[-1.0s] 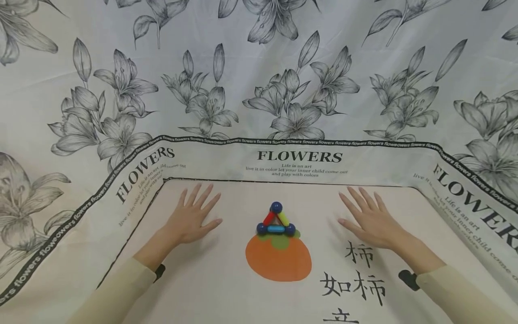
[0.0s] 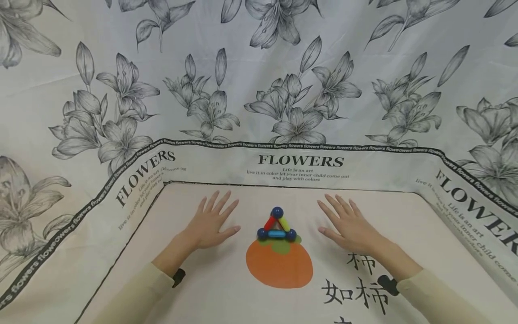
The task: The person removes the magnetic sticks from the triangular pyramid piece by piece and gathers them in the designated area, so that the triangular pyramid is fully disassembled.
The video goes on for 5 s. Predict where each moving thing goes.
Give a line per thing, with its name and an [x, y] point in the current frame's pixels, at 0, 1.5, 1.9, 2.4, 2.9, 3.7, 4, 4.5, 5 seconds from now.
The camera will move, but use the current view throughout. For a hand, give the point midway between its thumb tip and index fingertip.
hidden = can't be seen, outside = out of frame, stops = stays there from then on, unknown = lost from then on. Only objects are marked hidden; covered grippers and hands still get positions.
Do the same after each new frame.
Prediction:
dark blue magnetic ball: [278, 212] [278, 212] [277, 212] [277, 212] [277, 211] [263, 208] [252, 213] [248, 222] [247, 228]
yellow-green magnetic stick: [285, 224] [285, 224] [283, 222] [283, 222] [283, 222] [290, 221] [294, 220] [301, 222] [305, 226]
red magnetic stick: hidden hidden hidden hidden hidden [268, 212] [263, 216] [260, 220] [260, 225]
red magnetic stick: [270, 223] [270, 223] [270, 223] [270, 223] [270, 223] [264, 223] [259, 226] [259, 233] [259, 237]
dark blue magnetic ball: [262, 234] [262, 234] [262, 234] [262, 234] [262, 234] [264, 238] [265, 240] [270, 244] [274, 247]
light blue magnetic stick: [277, 234] [277, 234] [277, 234] [277, 234] [277, 234] [277, 235] [280, 237] [283, 239] [286, 240]
right hand: [326, 214] [295, 221] [290, 223] [288, 225] [287, 225] [295, 222] [299, 223] [308, 225] [311, 228]

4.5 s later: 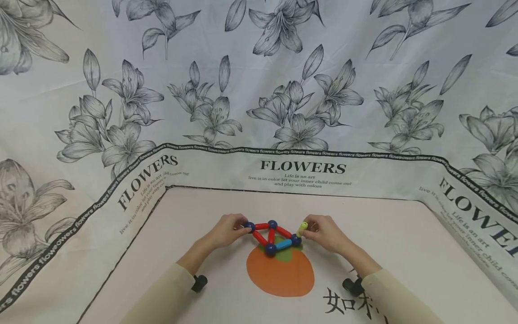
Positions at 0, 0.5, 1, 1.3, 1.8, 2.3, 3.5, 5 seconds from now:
dark blue magnetic ball: [249, 227] [248, 233] [250, 236] stops
yellow-green magnetic stick: [303, 228] [307, 232] [311, 236] [313, 238] [314, 240] [313, 242] hidden [317, 241]
left hand: [259, 227] [258, 235] [258, 239] stops
right hand: [309, 231] [312, 235] [315, 238] [317, 240] [319, 242] [319, 243] [282, 229] [269, 235]

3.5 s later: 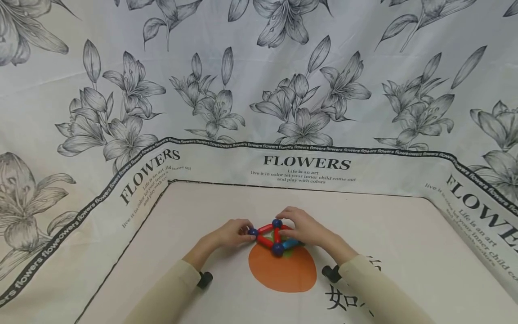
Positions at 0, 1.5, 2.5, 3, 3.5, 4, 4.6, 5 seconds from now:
right hand: [285, 225] [272, 231] [278, 224] [277, 240] [275, 246] stops

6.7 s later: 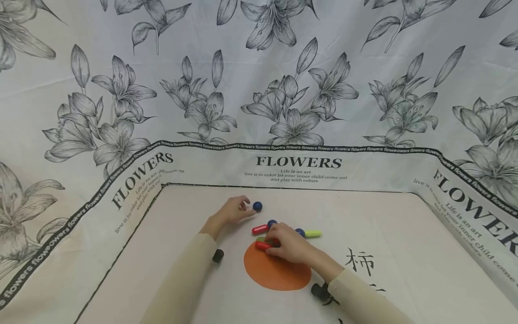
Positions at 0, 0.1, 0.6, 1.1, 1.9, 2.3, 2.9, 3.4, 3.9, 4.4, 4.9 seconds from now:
red magnetic stick: [260, 229] [260, 229] [260, 229] [260, 229] [260, 229] [260, 229] [260, 231] [253, 223] [235, 210] stops
left hand: [261, 208] [260, 210] [258, 223] [265, 230] [266, 231] [266, 232] [266, 232] [258, 226] [241, 214] stops
right hand: [273, 247] [273, 247] [277, 241] [282, 227] stops

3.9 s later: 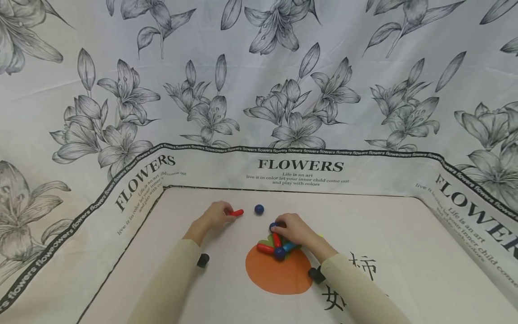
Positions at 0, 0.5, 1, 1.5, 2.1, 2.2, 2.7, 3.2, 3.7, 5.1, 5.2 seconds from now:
red magnetic stick: [265, 248] [265, 248] [265, 248] [265, 248] [265, 248] [265, 248] [265, 248] [265, 248] [266, 249] [225, 231] [221, 229]
left hand: [243, 216] [241, 217] [240, 218] [248, 223] [263, 237] [265, 239] [272, 246] [272, 249] [272, 249] [233, 235] [229, 234]
right hand: [280, 227] [280, 227] [282, 227] [287, 227] [286, 241] [285, 244] [284, 252] stops

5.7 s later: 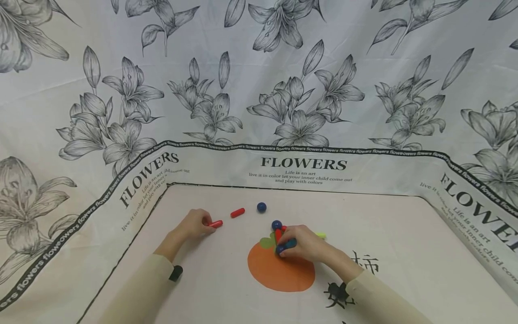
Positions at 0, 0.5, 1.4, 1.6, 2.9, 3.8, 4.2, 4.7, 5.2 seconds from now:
dark blue magnetic ball: [280, 250] [280, 249] [281, 251] [281, 251] [276, 244] [266, 238] stops
left hand: [222, 228] [222, 228] [235, 227] [247, 231] [288, 248] [278, 241] stops
right hand: [287, 250] [286, 250] [295, 245] [295, 247] [290, 247] [294, 249] [289, 240] [281, 232] [281, 234]

